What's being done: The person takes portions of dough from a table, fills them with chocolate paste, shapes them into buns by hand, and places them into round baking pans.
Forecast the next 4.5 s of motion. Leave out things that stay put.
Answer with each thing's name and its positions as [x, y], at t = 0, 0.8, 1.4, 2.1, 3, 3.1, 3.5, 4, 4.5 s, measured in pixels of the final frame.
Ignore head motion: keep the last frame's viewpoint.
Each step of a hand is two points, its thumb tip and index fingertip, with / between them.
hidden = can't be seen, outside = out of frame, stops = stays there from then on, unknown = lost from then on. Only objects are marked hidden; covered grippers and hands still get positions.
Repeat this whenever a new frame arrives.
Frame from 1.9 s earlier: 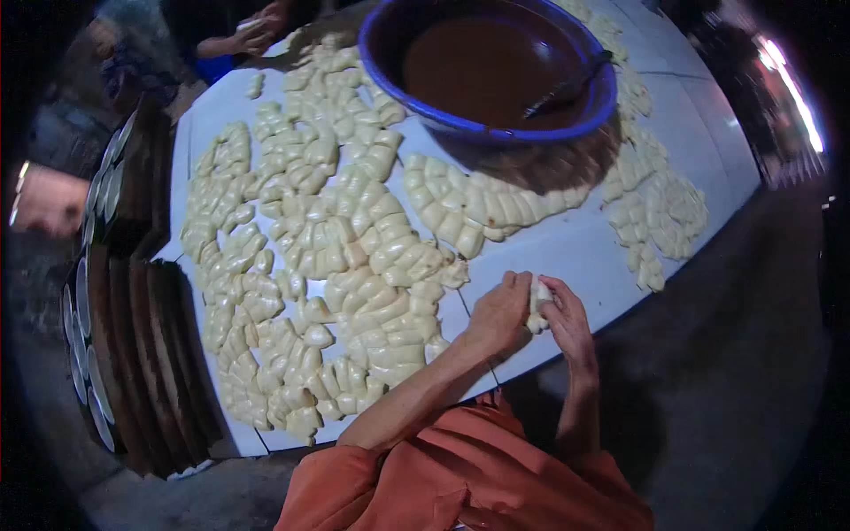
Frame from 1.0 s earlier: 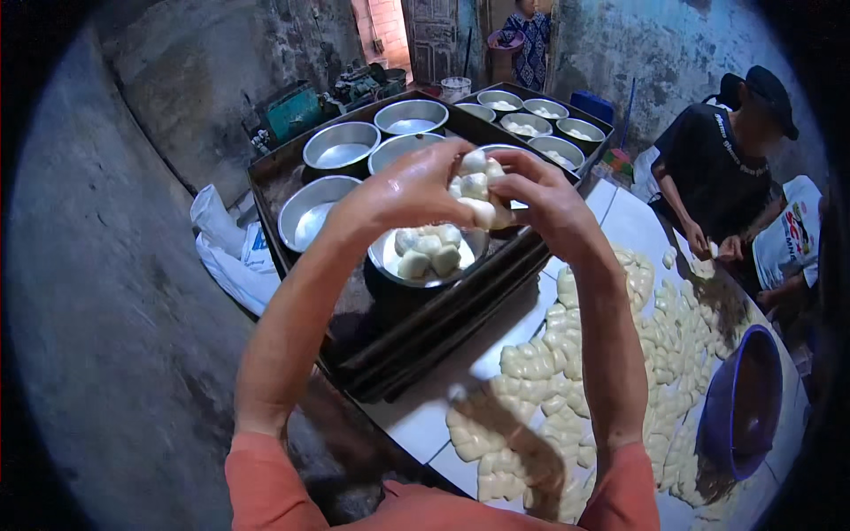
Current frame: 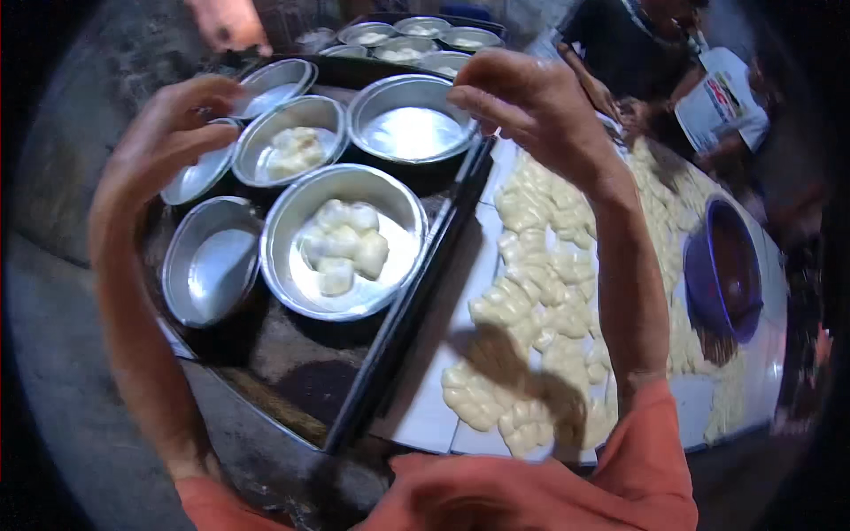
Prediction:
pale dough piece: hidden [630, 413] [638, 403] [653, 375] [682, 402] [685, 398] [674, 387] [672, 414] [675, 398]
left hand: [237, 131]/[238, 93] [592, 405]/[588, 390] [628, 402]/[629, 391] [643, 403]/[651, 380] [646, 379]/[654, 373] [645, 379]/[656, 369] [674, 394]/[675, 377] [677, 418]/[683, 385] [651, 414]/[651, 393]
right hand: [456, 94]/[461, 95] [630, 415]/[639, 406] [639, 402]/[641, 395] [652, 373]/[655, 369] [680, 392]/[679, 387] [687, 392]/[686, 387] [680, 393]/[677, 380] [665, 416]/[671, 403] [670, 402]/[671, 399]

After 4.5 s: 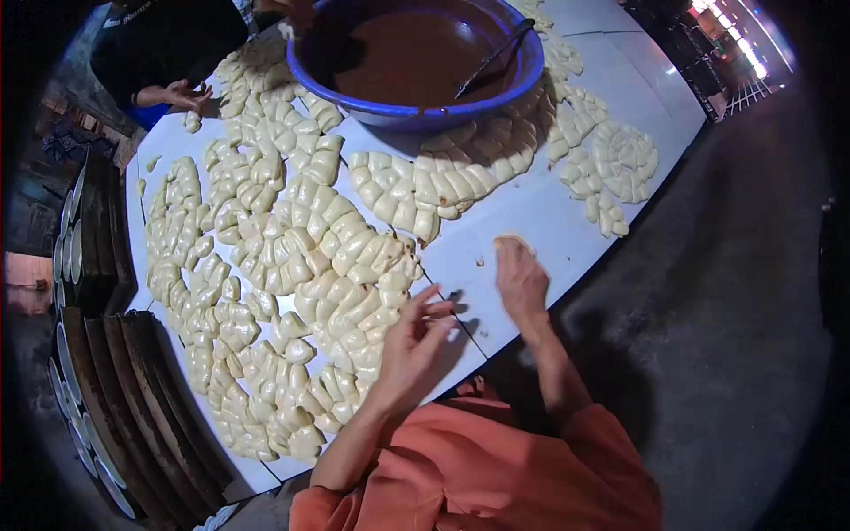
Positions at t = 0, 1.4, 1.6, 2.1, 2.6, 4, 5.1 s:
pale dough piece: [507, 242] [417, 69] [399, 86] [403, 176] [386, 235] [449, 280] hidden
left hand: [446, 320]/[434, 286] [408, 175]/[409, 166] [403, 176]/[404, 167] [379, 183]/[408, 183] [382, 226]/[382, 218] [422, 276]/[415, 274] [322, 332]/[291, 310]
right hand: [503, 252]/[502, 246] [408, 57]/[408, 64] [402, 74]/[406, 81] [416, 146]/[406, 139] [399, 235]/[395, 216] [464, 278]/[463, 257] [342, 278]/[339, 256]

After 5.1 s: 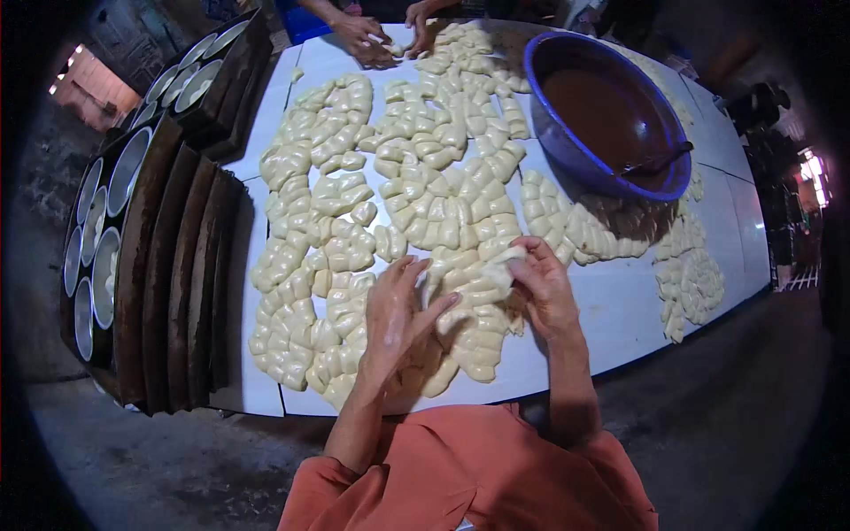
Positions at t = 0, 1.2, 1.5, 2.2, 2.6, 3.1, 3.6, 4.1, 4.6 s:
pale dough piece: [499, 272] [599, 170] [619, 162] [545, 238] [542, 258] [537, 264] [562, 269] [575, 291] [574, 309]
left hand: [453, 297]/[432, 263] [541, 250]/[539, 237] [567, 234]/[565, 228] [538, 242]/[534, 232] [532, 232]/[529, 233] [539, 238]/[538, 234] [559, 275]/[560, 256] [570, 268]/[568, 274] [566, 318]/[568, 290]
right hand: [512, 262]/[513, 244] [597, 166]/[596, 165] [614, 142]/[609, 150] [544, 259]/[553, 229] [536, 259]/[544, 237] [543, 271]/[543, 251] [566, 256]/[575, 254] [581, 298]/[583, 283] [583, 305]/[577, 299]

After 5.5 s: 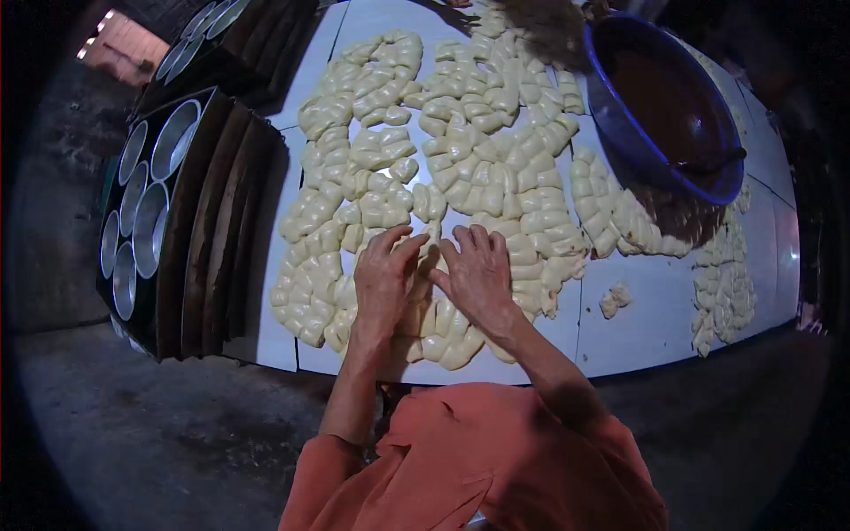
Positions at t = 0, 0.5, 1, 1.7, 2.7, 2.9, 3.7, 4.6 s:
pale dough piece: hidden [528, 273] [559, 257] [670, 153] [594, 224] [597, 228] [600, 269] [610, 310]
left hand: [421, 256]/[426, 236] [424, 252]/[425, 237] [541, 246]/[539, 227] [599, 237]/[596, 222] [591, 221]/[590, 215] [598, 219]/[595, 210] [598, 267]/[611, 256] [596, 302]/[620, 267]
right hand: [438, 272]/[448, 244] [529, 276]/[535, 254] [548, 264]/[555, 248] [673, 139]/[668, 138] [592, 244]/[606, 217] [596, 239]/[600, 227] [607, 260]/[619, 260] [616, 304]/[626, 294]

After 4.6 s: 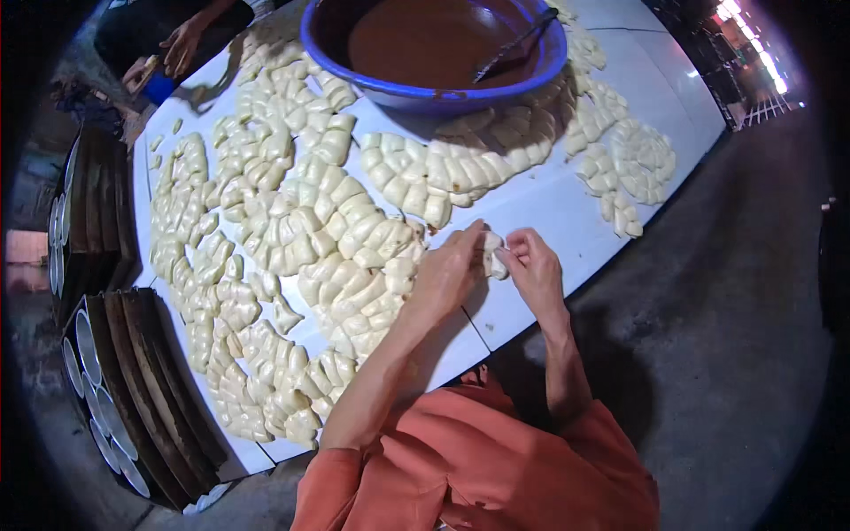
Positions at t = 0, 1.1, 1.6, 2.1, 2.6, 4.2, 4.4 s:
pale dough piece: [495, 263] [485, 269] [475, 288] [459, 294] [469, 294] [481, 263] [481, 263]
pale dough piece: hidden hidden hidden hidden hidden [316, 321] [327, 303]
left hand: [474, 265]/[477, 218] [471, 280]/[472, 254] [471, 281]/[475, 284] [465, 311]/[469, 275] [468, 269]/[471, 263] [292, 332]/[285, 320] [315, 316]/[327, 303]
right hand: [501, 251]/[508, 235] [489, 277]/[492, 258] [477, 299]/[484, 289] [469, 302]/[472, 288] [466, 305]/[475, 280] [314, 319]/[309, 304] [327, 307]/[319, 275]

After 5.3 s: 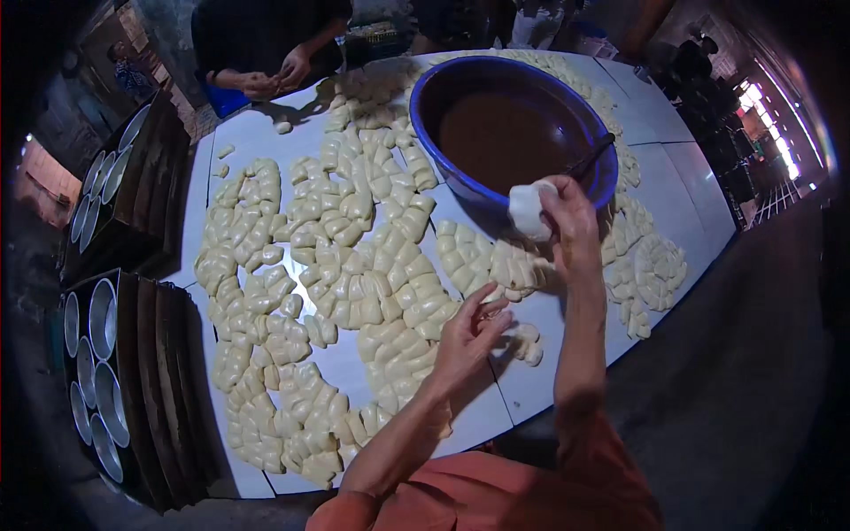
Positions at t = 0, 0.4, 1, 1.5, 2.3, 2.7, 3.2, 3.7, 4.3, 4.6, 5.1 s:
pale dough piece: [531, 210] [510, 191] [481, 262] [456, 297] [452, 319] [461, 329] [488, 369] [513, 362] stops
pale dough piece: hidden hidden hidden hidden hidden hidden hidden hidden [390, 418] [390, 418] [418, 411]
left hand: [501, 314]/[487, 283] [460, 312]/[459, 298] [460, 264]/[482, 265] [455, 295]/[455, 283] [449, 309]/[453, 303] [462, 319]/[464, 310] [483, 362]/[483, 361] [509, 364]/[502, 351] [352, 407]/[342, 399] [351, 423]/[344, 411] [379, 419]/[372, 406]
right hand: [537, 191]/[530, 187] [499, 181]/[497, 184] [500, 233]/[493, 228] [465, 303]/[464, 287] [456, 329]/[454, 315] [470, 322]/[471, 309] [483, 369]/[491, 363] [522, 362]/[534, 361] [399, 409]/[401, 393] [376, 425]/[370, 413] [404, 424]/[408, 408]

